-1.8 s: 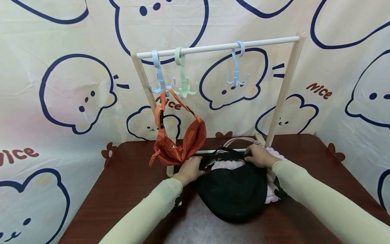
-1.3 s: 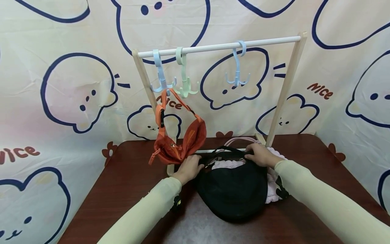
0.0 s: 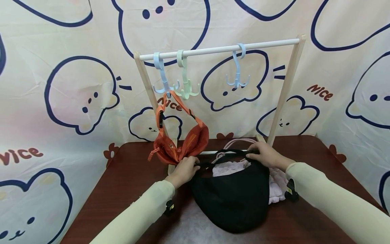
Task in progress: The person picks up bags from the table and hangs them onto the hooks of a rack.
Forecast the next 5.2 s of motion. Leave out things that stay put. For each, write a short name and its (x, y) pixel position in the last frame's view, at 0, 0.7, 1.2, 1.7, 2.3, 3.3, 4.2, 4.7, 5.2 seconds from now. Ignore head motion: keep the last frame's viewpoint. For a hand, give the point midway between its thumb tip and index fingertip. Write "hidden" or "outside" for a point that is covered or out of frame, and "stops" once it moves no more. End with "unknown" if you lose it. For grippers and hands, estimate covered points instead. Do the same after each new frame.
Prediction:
right hand: (242, 154) (244, 156) (246, 157) (247, 157) (248, 158) (250, 157) (253, 156) (254, 156) (256, 157)

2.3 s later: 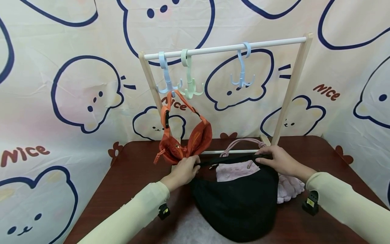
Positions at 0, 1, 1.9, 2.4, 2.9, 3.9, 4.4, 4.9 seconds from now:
left hand: (197, 166) (197, 166) (197, 166) (196, 164) (196, 164) (195, 161) (197, 159) (196, 157)
right hand: (252, 158) (255, 158) (257, 157) (259, 156) (261, 157) (263, 154) stops

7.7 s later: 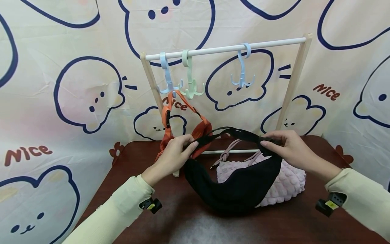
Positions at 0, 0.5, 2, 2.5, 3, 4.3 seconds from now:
black crescent shoulder bag: (233, 189) (231, 187) (225, 172) (224, 170) (222, 167) (215, 157)
left hand: (192, 147) (191, 144) (188, 132) (187, 127) (186, 123) (183, 110)
right hand: (257, 142) (256, 138) (247, 123) (244, 118) (240, 112) (225, 93)

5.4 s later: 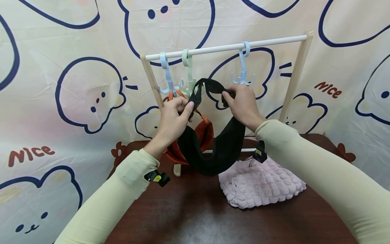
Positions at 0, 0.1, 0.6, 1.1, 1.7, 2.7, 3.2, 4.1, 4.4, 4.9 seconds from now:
black crescent shoulder bag: (214, 156) (214, 157) (213, 159) (213, 160) (212, 163) (209, 164) (207, 163) stops
left hand: (189, 107) (190, 108) (190, 110) (190, 112) (187, 116) (183, 117) (181, 118) (180, 121) stops
right hand: (219, 93) (218, 94) (218, 98) (218, 100) (218, 107) (217, 113) (216, 116) (215, 122) (214, 125) (213, 127)

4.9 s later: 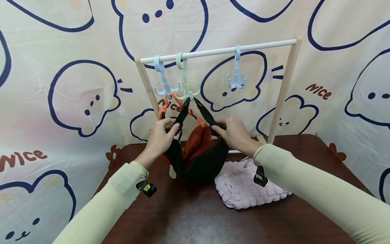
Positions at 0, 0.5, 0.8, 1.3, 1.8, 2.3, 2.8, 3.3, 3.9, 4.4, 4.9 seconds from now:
left hand: (175, 124) (175, 127) (174, 128) (174, 129) (174, 129) (173, 128) (172, 129) (169, 128) (166, 129) (165, 131) (162, 131)
right hand: (208, 128) (209, 130) (209, 130) (209, 130) (210, 129) (211, 129) (211, 129) (212, 128) (217, 126) (220, 128) (223, 132)

